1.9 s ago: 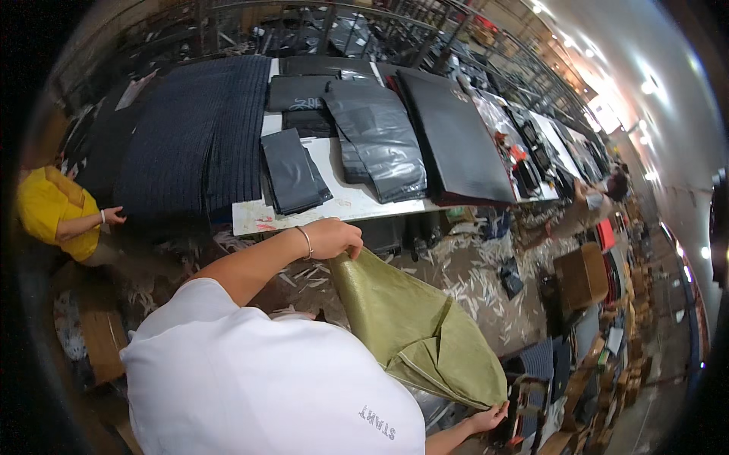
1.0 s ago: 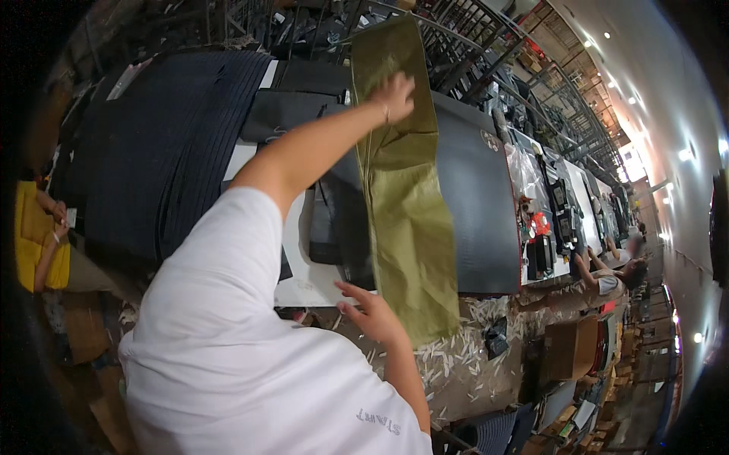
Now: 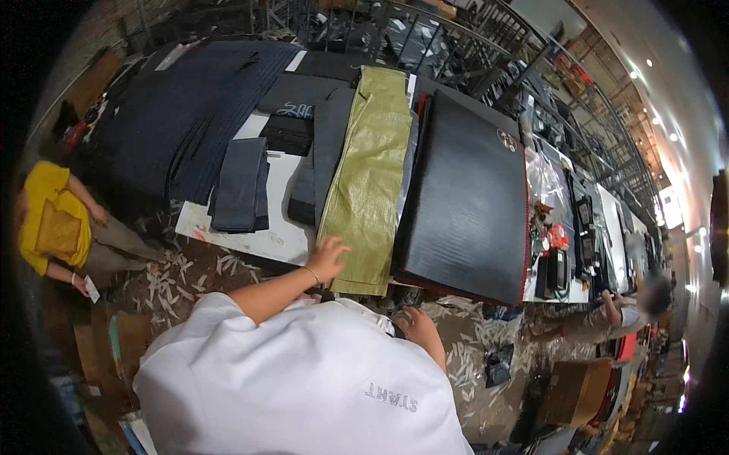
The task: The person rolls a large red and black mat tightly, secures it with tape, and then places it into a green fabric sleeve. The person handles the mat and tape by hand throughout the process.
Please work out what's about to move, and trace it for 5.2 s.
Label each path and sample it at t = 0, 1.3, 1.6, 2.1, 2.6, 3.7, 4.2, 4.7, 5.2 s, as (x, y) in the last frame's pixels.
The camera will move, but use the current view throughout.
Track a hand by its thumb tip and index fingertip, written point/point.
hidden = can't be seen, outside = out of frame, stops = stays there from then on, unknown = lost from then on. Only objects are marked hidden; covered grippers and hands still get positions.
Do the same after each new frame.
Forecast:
stack of red and black mats: (467, 199) (475, 209) (495, 208) (509, 201) (491, 191) (507, 188) (498, 182) (496, 188) (508, 193)
white paper labels: hidden hidden hidden hidden hidden (522, 200) (512, 203) (520, 240) (533, 259)
left hand: (340, 264)/(347, 250) (417, 249)/(409, 249) (458, 246)/(450, 238) (469, 232)/(458, 219) (473, 293)/(476, 281) (470, 208)/(458, 202) (458, 214)/(448, 207) (462, 215)/(450, 206) (477, 221)/(466, 212)
right hand: (400, 321)/(405, 309) (446, 286)/(441, 278) (470, 282)/(460, 277) (496, 281)/(487, 274) (511, 261)/(502, 245) (516, 247)/(513, 244) (512, 204)/(509, 209) (518, 255)/(518, 251) (541, 273)/(535, 269)

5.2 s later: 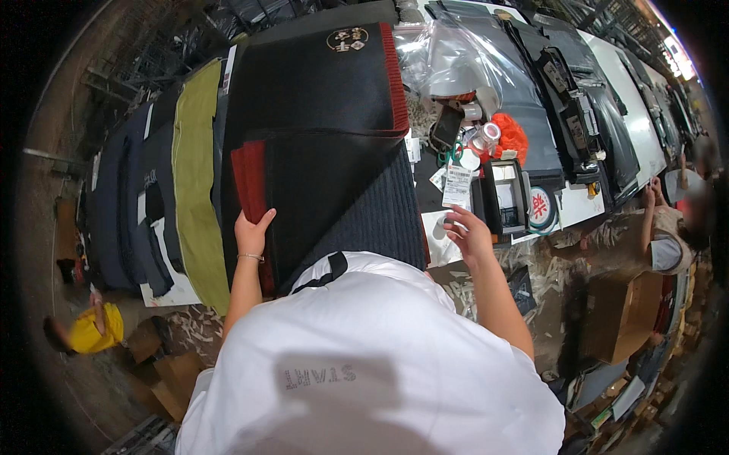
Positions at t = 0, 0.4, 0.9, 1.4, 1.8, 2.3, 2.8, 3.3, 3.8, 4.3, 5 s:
stack of red and black mats: (313, 136) (303, 153) (288, 160) (281, 159) (253, 174) (229, 209) (209, 211) (257, 202) (260, 193) (260, 202) (232, 204)
left hand: (273, 210)/(262, 203) (268, 264)/(255, 248) (284, 310)/(263, 300) (263, 298)/(267, 291) (190, 239)/(185, 229) (147, 220)/(146, 209) (139, 206)/(137, 196) (197, 236)/(193, 217) (230, 232)/(223, 212) (239, 229)/(230, 210) (238, 227)/(228, 210)
right hand: (458, 216)/(454, 207) (413, 155)/(379, 163) (390, 91)/(390, 98) (370, 66)/(366, 72) (324, 58)/(349, 68) (312, 246)/(336, 243) (355, 275)/(348, 285) (377, 265)/(374, 268) (364, 256)/(364, 256) (360, 252)/(358, 245) (229, 192)/(208, 183)

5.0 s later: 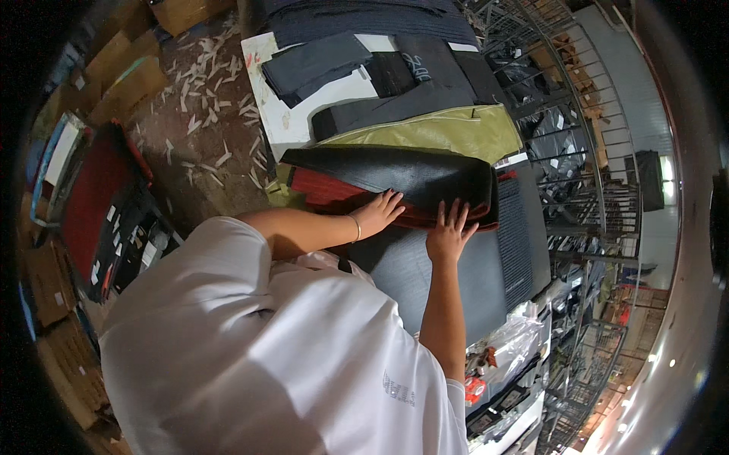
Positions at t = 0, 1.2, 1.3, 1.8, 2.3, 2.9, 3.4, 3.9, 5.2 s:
stack of red and black mats: (416, 222) (408, 220) (406, 219) (399, 216) (398, 215) (398, 216) (398, 213) (403, 212) (403, 210)
left hand: (383, 218)/(401, 205) (331, 162)/(338, 152) (321, 157)/(325, 147) (284, 158)/(284, 157) (285, 158)/(282, 155) (282, 157)/(277, 154) (284, 156)/(281, 153) (285, 152)/(287, 156) (295, 154)/(285, 153)
right hand: (434, 227)/(443, 200) (420, 242)/(432, 210) stops

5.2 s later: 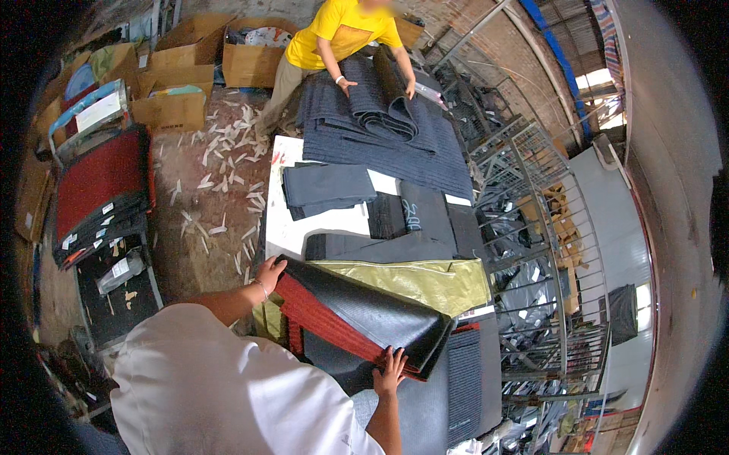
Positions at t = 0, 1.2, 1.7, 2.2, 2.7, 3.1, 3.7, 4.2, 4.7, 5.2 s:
left hand: (285, 261)/(276, 255) (281, 258)/(279, 260) (286, 265)/(287, 274) (287, 273)/(287, 280) (276, 272)/(278, 271) (273, 257)/(275, 265) (268, 261)/(270, 265) (257, 303)/(252, 309) (337, 327)/(362, 308) (348, 305)/(353, 298)

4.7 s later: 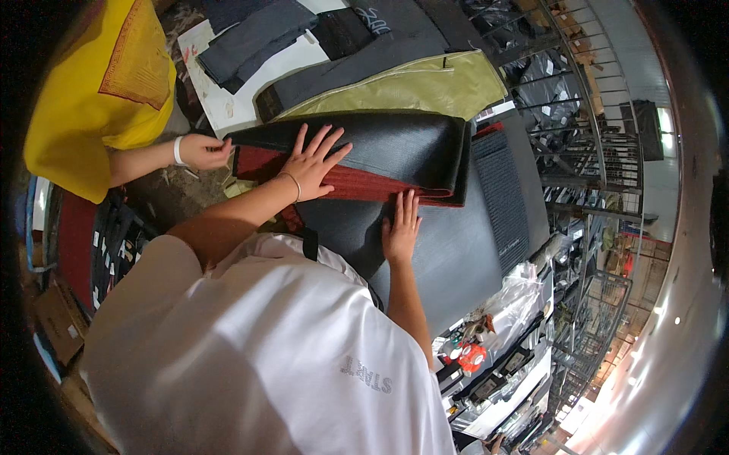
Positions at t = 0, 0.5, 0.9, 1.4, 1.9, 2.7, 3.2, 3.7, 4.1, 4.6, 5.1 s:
stack of red and black mats: (370, 191) (378, 193) (369, 169) (369, 164) (369, 165) (363, 163) stops
left hand: (331, 180)/(349, 146) (329, 150)/(333, 139) (331, 96)/(320, 100) (320, 65)/(314, 70) (276, 85)/(269, 82) (245, 99)/(246, 94) (256, 100)/(252, 87) (256, 98)/(254, 89) (258, 98)/(256, 92) (253, 95)/(254, 93) (246, 99)/(243, 87)
right hand: (388, 218)/(402, 193) (396, 219)/(418, 196) (409, 183)/(425, 161) (389, 210)/(409, 181) unknown

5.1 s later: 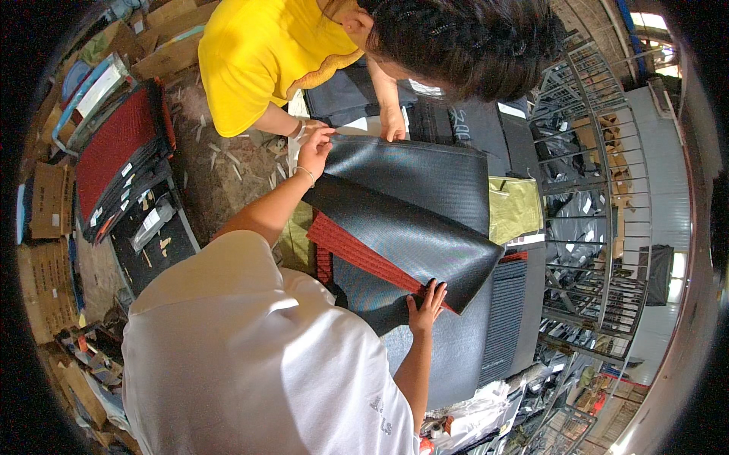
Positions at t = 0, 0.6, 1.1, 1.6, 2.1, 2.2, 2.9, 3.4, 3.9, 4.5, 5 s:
stack of red and black mats: (402, 248) (402, 249) (403, 248) (403, 248) (403, 248) (403, 248) (404, 249) (403, 249) (404, 264) (413, 287) (415, 297)
left hand: (330, 144)/(332, 132) (332, 145)/(331, 133) (331, 144)/(330, 130) (334, 139)/(332, 132) (332, 137)/(330, 128) (333, 140)/(330, 129) (336, 143)/(333, 136) (318, 145)/(323, 141) (305, 236)/(303, 216) (311, 224)/(325, 197) (338, 154)/(335, 155)

